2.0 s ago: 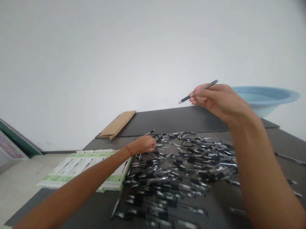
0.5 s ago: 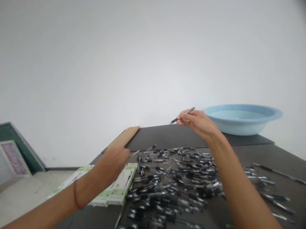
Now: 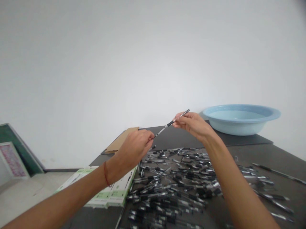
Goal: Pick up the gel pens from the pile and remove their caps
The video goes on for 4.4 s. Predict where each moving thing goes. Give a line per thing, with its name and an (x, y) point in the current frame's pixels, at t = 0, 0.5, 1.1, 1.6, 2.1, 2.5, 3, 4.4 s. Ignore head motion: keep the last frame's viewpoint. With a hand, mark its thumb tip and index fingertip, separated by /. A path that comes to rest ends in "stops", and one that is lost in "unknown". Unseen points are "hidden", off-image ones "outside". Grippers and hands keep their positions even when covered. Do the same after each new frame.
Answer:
gel pen barrel with black grip: (178, 118) (170, 124) (173, 122) (172, 123) (177, 118) (193, 111) (195, 112) (180, 129)
thin pen refill: (155, 137) (159, 130) hidden hidden hidden hidden hidden hidden
small silver pen tip cap: hidden hidden hidden hidden hidden hidden (180, 153) (118, 125)
left hand: (153, 141)/(152, 143) (158, 136)/(158, 134) (140, 124)/(133, 104) (141, 155)/(142, 153) (158, 155)/(160, 155) (178, 151)/(180, 151) (179, 153)/(178, 154) (119, 129)/(118, 132)
right hand: (174, 118)/(175, 120) (168, 124)/(169, 124) (171, 122)/(174, 120) (170, 120)/(173, 127) (174, 116)/(175, 121) (190, 107)/(193, 116) (191, 106)/(195, 116) (177, 130)/(179, 137)

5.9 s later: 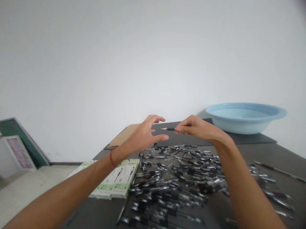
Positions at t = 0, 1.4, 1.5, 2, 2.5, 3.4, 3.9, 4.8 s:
gel pen barrel with black grip: (177, 130) (172, 134) (172, 134) (172, 134) (172, 135) (172, 134) (172, 135) (176, 132)
small silver pen tip cap: (164, 129) (158, 134) (157, 133) (158, 134) (158, 135) (157, 135) (157, 136) (150, 138)
left hand: (169, 136)/(167, 122) (161, 137)/(160, 135) (162, 138)/(160, 131) (162, 140)/(161, 131) (160, 139)/(160, 134) (161, 140)/(159, 133) (158, 137)/(158, 137) (150, 137)/(149, 137)
right hand: (177, 131)/(178, 137) (171, 135)/(173, 141) (171, 135)/(173, 141) (171, 135)/(174, 141) (171, 136)/(177, 143) (171, 136)/(178, 143) (171, 136)/(176, 143) (175, 134)/(177, 140)

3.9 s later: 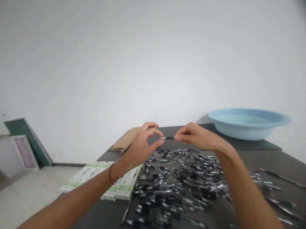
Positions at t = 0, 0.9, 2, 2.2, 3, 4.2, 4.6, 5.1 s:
gel pen barrel with black grip: (176, 138) (180, 135) (198, 125) (198, 125) (196, 126) (194, 128) (193, 130) (192, 133)
small silver pen tip cap: (162, 138) (156, 140) hidden hidden hidden hidden hidden hidden
small silver pen tip cap: hidden hidden hidden hidden (184, 154) (158, 151) (157, 149) (137, 129)
left hand: (164, 140)/(164, 139) (156, 139)/(155, 139) (182, 150)/(180, 150) (183, 152)/(179, 151) (184, 155)/(184, 154) (159, 155)/(155, 152) (158, 151)/(160, 150) (141, 137)/(141, 133)
right hand: (175, 139)/(181, 146) (179, 137)/(181, 143) (197, 126)/(198, 131) (197, 126)/(198, 131) (195, 128)/(196, 133) (192, 130)/(193, 135) (191, 132)/(193, 138) (190, 135)/(199, 143)

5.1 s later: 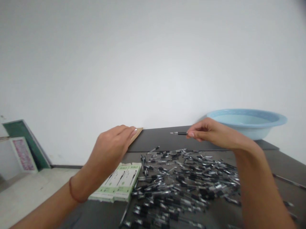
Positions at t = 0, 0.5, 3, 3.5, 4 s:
gel pen barrel with black grip: (189, 134) (190, 134) hidden hidden (192, 124)
small silver pen tip cap: (135, 130) (147, 138) hidden hidden hidden
left hand: (139, 137)/(140, 134) (149, 141)/(148, 142) (157, 147)/(161, 147) (165, 152)/(168, 154) (171, 151)/(174, 151)

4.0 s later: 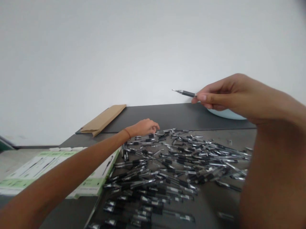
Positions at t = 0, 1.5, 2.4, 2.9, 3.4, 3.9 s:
gel pen barrel with black grip: (197, 97) (202, 96) (211, 97) (204, 100) (201, 103) (205, 101)
small silver pen tip cap: hidden hidden (50, 106) (49, 101) (166, 98) (167, 99)
left hand: (157, 133)/(160, 132) (176, 132)/(173, 130) (43, 107)/(46, 107) (45, 105)/(51, 102) (165, 102)/(163, 99) (167, 103)/(165, 99)
right hand: (197, 101)/(200, 107) (199, 99)/(204, 108) (210, 100)/(212, 111) (204, 103)/(208, 115) (201, 105)/(200, 119) (203, 105)/(204, 117)

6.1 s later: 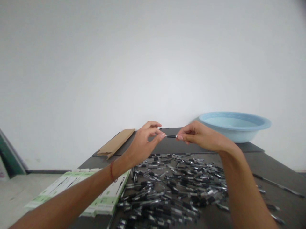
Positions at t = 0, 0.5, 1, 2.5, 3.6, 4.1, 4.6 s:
gel pen barrel with black grip: (178, 137) (168, 144) (154, 150) (155, 153) (182, 133) (189, 129) (190, 128)
small silver pen tip cap: (164, 136) (153, 144) (141, 149) (129, 153) hidden hidden hidden
left hand: (165, 135)/(165, 138) (153, 140)/(154, 146) (141, 148)/(140, 151) (127, 153)/(128, 155) (163, 160)/(166, 161) (171, 153)/(173, 154) (180, 156)/(176, 155)
right hand: (177, 139)/(183, 146) (166, 146)/(170, 153) (152, 151)/(156, 159) (152, 154)/(154, 162) (181, 136)/(185, 141) (189, 131)/(190, 136) (189, 131)/(191, 135)

